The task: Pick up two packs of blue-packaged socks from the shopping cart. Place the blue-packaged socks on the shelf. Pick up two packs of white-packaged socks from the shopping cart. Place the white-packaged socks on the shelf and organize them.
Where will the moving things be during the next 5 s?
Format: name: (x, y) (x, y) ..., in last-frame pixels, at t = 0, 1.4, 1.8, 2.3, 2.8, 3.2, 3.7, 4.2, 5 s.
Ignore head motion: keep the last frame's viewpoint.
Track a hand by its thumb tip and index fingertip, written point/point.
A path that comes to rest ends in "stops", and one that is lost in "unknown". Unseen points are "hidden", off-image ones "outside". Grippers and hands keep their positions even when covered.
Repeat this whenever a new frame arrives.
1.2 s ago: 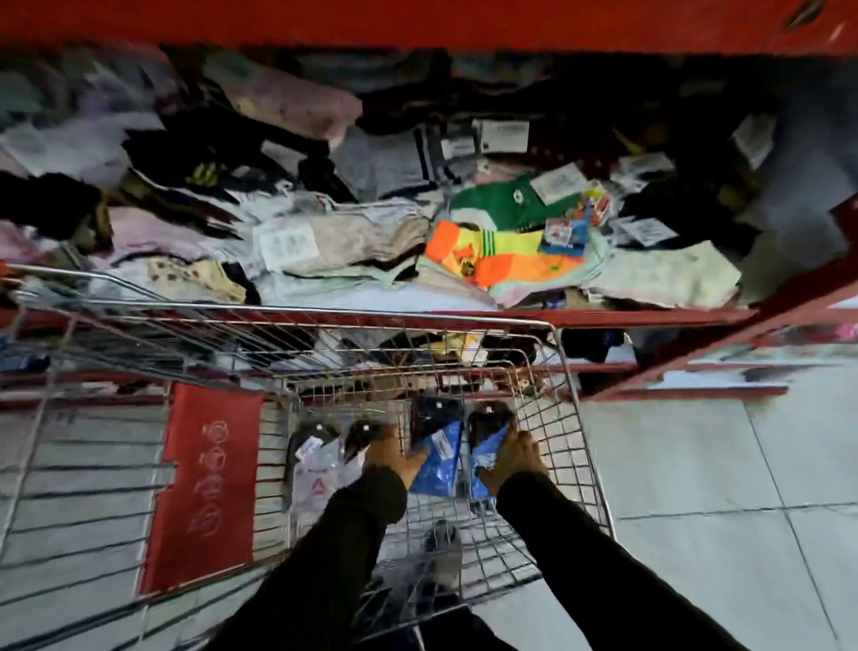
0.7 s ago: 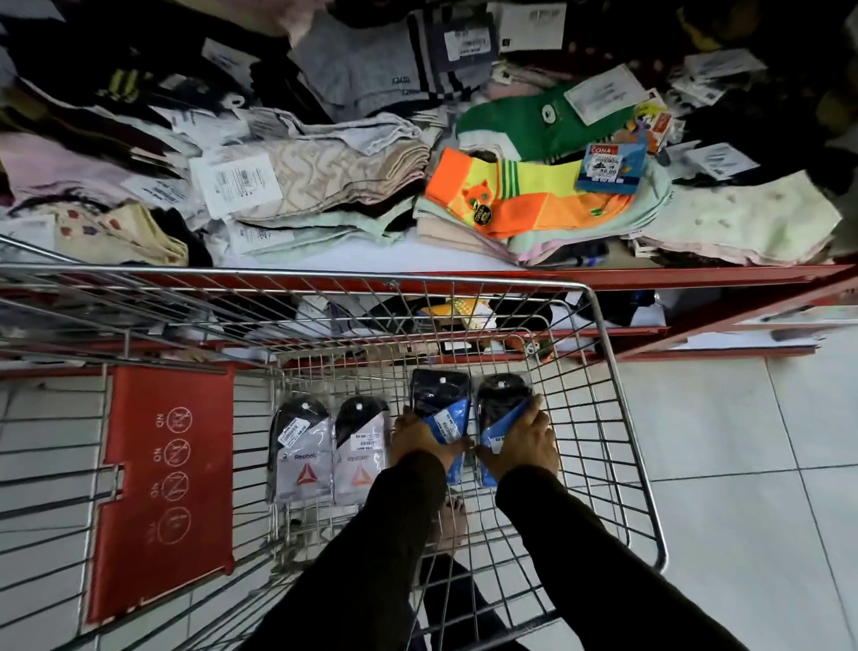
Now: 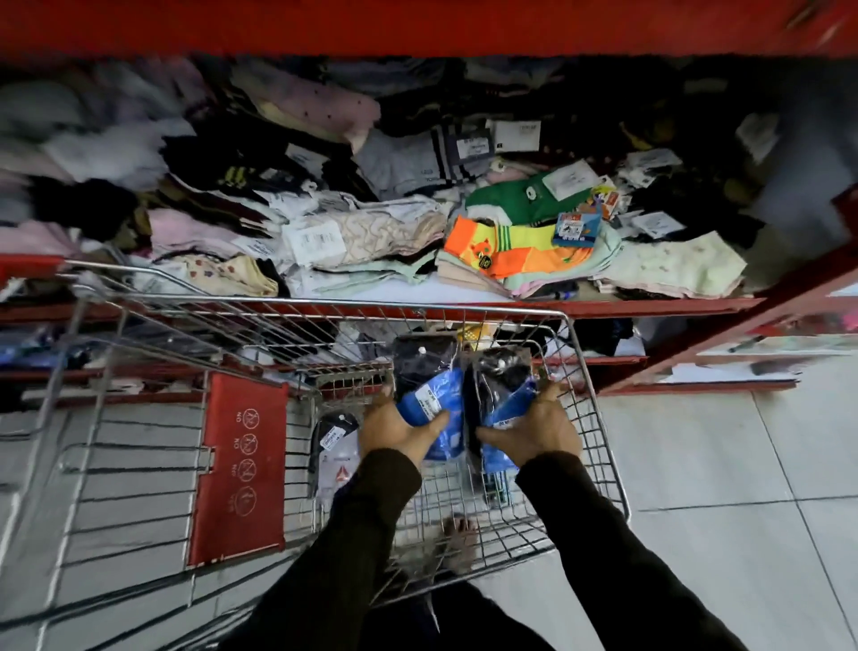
blue sock pack with slanted label: (429, 396) outside outside outside stops
blue sock pack with straight label: (504, 407) outside outside outside stops
white sock pack with slanted label: (335, 454) (335, 454) (335, 454) (335, 454) (335, 454) (337, 447) (339, 446) (321, 435) (113, 89)
white sock pack with straight label: (385, 450) (385, 450) (385, 450) (385, 450) (385, 450) (385, 445) (388, 441) (397, 428) (368, 83)
left hand: (450, 412)/(417, 422) outside outside (359, 272)/(362, 246) (342, 450)/(320, 458) (350, 456)/(311, 450) (364, 460)/(311, 446) (353, 449)/(292, 439) (230, 174)/(15, 93)
right hand: (472, 430)/(543, 394) outside outside (421, 288)/(443, 242) (371, 460)/(420, 428) (365, 465)/(418, 436) (358, 462)/(422, 427) (373, 455)/(433, 420) (323, 202)/(453, 79)

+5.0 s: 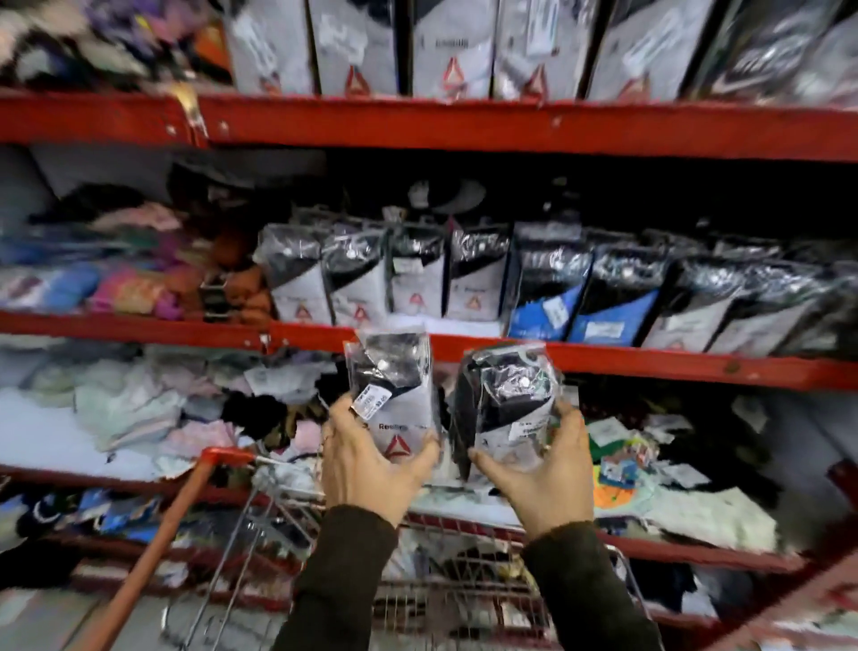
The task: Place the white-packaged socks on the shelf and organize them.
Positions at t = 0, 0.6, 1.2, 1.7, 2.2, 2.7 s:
white sock pack with slanted label: (394, 400) (406, 262) (413, 273) stops
white sock pack with straight label: (507, 407) (484, 271) (479, 275) (479, 286) (474, 286) (482, 287)
left hand: (432, 439)/(351, 397) (437, 290)/(377, 263) (441, 301)/(385, 271) (415, 320)/(381, 275) (401, 297)/(424, 244) (473, 297)/(455, 233)
right hand: (473, 456)/(543, 402) (454, 307)/(516, 273) (449, 305)/(513, 279) (480, 327)/(511, 286) (494, 319)/(481, 260) (539, 309)/(524, 251)

